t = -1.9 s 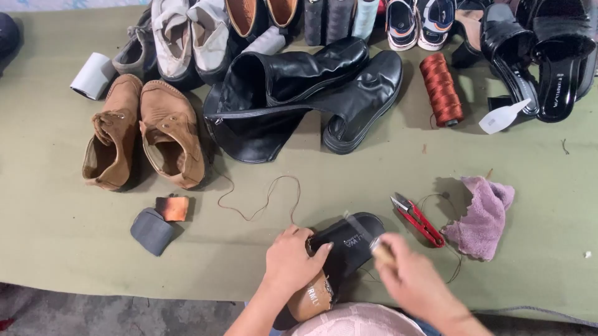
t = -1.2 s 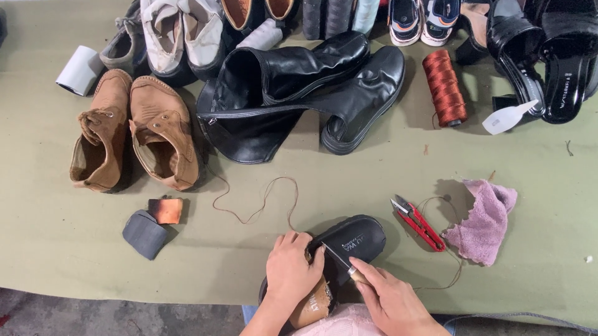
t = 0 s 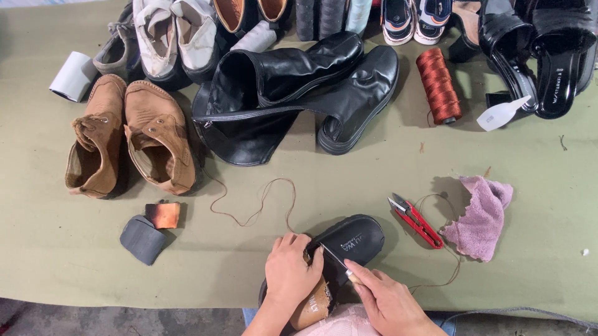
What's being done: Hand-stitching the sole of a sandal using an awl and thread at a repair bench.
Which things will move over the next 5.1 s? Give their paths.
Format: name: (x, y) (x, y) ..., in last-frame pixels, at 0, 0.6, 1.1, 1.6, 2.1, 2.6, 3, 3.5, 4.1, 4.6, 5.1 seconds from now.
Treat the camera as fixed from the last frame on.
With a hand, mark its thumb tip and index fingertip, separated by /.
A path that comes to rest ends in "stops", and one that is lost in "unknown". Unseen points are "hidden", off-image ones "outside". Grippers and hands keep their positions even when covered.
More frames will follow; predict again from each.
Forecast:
black slide sandal with tan strap: (330, 266) (330, 265) (328, 261) (327, 259) (326, 262) (324, 265) (316, 275) stops
wooden-handled awl: (351, 275) (351, 275) (344, 268) (339, 261) (336, 259) (335, 260) (338, 263) (339, 266) stops
left hand: (319, 249)/(309, 247) (319, 248)/(310, 246) (319, 246)/(310, 251) (318, 247)/(308, 254) (317, 249)/(308, 255) (313, 249)/(306, 245) (301, 227)/(293, 246) (307, 227)/(305, 242) (314, 230)/(308, 233) (320, 229)/(313, 232) (303, 228)/(312, 218)
right hand: (360, 286)/(347, 260) (358, 285)/(347, 259) (353, 282)/(341, 258) (346, 272)/(335, 252) (342, 272)/(332, 250) (345, 272)/(331, 252) (349, 278)/(336, 256) stops

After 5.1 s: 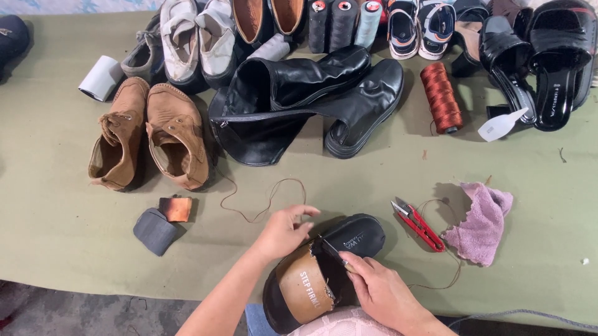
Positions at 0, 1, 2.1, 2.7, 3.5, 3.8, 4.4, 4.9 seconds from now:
left hand: (310, 224)/(319, 215) (312, 231)/(321, 230) (320, 245)/(318, 238) (321, 246)/(318, 227) (324, 246)/(319, 235) (322, 244)/(320, 238) stops

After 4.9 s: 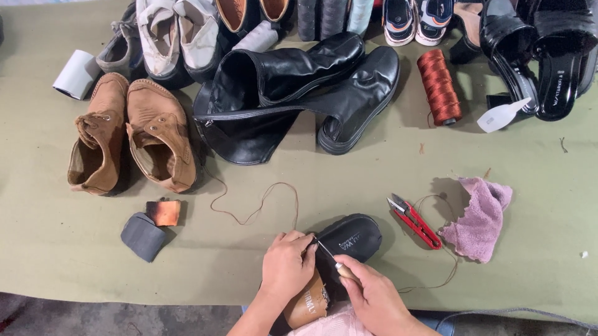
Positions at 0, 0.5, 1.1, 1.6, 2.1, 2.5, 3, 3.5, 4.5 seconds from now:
wooden-handled awl: (341, 268) (346, 272) (345, 269) (350, 272) (350, 273) (349, 274) (349, 276) (354, 278) (360, 281)
left hand: (311, 246)/(314, 239) (313, 246)/(313, 238) (314, 247)/(314, 240) (314, 246)/(315, 240) (314, 246)/(316, 240) (313, 246)/(316, 242) (313, 246)/(316, 241) (314, 245)/(314, 236) (327, 257)/(323, 249)
right hand: (347, 281)/(336, 259) (354, 286)/(342, 264) (357, 288)/(344, 264) (355, 278)/(342, 264) (357, 287)/(345, 268) (354, 288)/(344, 268) (355, 290)/(344, 269) (359, 292)/(349, 272) (369, 297)/(355, 271)

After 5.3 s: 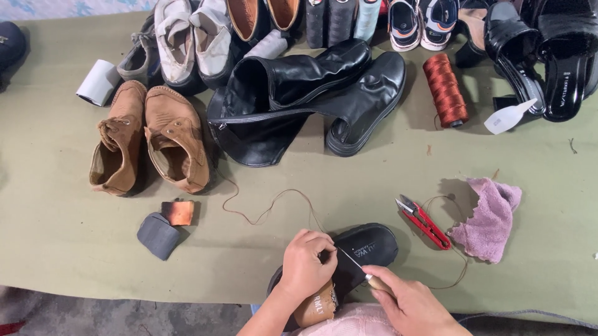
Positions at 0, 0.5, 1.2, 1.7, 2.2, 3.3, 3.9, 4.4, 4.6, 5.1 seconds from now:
wooden-handled awl: (370, 278) (392, 215) (401, 221) stops
long brown thread: (311, 206) (311, 206) (306, 202) (311, 213) (311, 213) (310, 213) (310, 216) (303, 221) stops
right hand: (377, 291)/(364, 270) (399, 238)/(392, 217) (340, 244)/(337, 248) (347, 256)/(351, 264) (341, 266)/(344, 249) (333, 262)/(332, 258) (342, 253)/(344, 261) (341, 243)/(343, 255) (350, 240)/(349, 241) (345, 274)/(356, 276)

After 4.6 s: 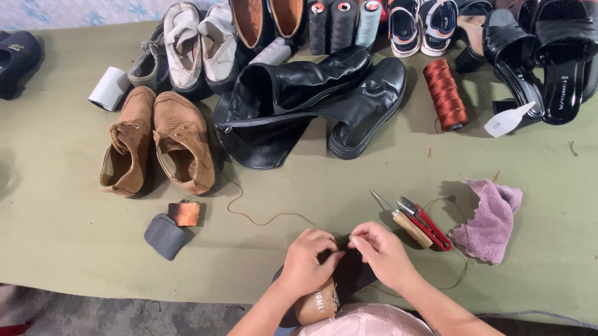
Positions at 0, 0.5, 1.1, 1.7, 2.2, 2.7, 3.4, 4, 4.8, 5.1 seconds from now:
long brown thread: (308, 220) (308, 220) (310, 221) (308, 220) (308, 220) (308, 220) (307, 219) (309, 221) (386, 239) (405, 239)
left hand: (340, 253)/(336, 254) (338, 245)/(331, 253) (322, 244)/(330, 247) (324, 245)/(337, 248) (324, 242)/(335, 243) (323, 242)/(335, 242) (322, 241)/(334, 241) (328, 246)/(341, 246) (335, 244)/(344, 243) (341, 253)/(349, 247)
right hand: (353, 239)/(352, 240) (348, 273)/(359, 275) (346, 266)/(352, 270) (344, 252)/(353, 261) (355, 281)/(354, 285) (338, 255)/(343, 259) (340, 260)/(338, 258) (349, 253)/(353, 250) (438, 244)/(424, 244) (448, 241)/(435, 244)

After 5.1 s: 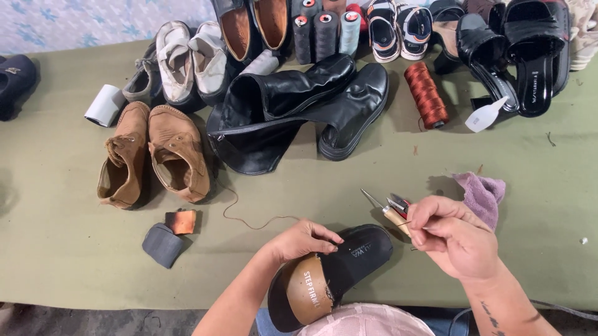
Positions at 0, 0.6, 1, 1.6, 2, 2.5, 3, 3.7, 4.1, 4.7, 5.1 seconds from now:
black slide sandal with tan strap: (329, 274) (324, 273) (324, 273) (329, 265) (326, 270) stops
long brown thread: (392, 229) (321, 206) (364, 203) (360, 208) (299, 218) (295, 217) (318, 232) (302, 200) (301, 198) (306, 197) (308, 196)
left hand: (334, 248)/(341, 242) (313, 197)/(310, 205) (331, 184)/(337, 195) (323, 266)/(315, 236) (319, 256)/(312, 246) (308, 227)/(296, 247) (300, 203)/(301, 211) (318, 239)/(316, 237) (310, 222)/(302, 243) (322, 217)/(324, 226) (318, 210)/(319, 218)
right hand: (430, 226)/(417, 228) (429, 207)/(422, 191) (341, 253)/(331, 255) (465, 204)/(478, 189) (335, 245)/(343, 246) (334, 249)/(340, 250) (335, 251)/(343, 253) (425, 250)/(429, 249) (339, 243)/(344, 234) (330, 245)/(339, 248) (332, 248)/(339, 251)

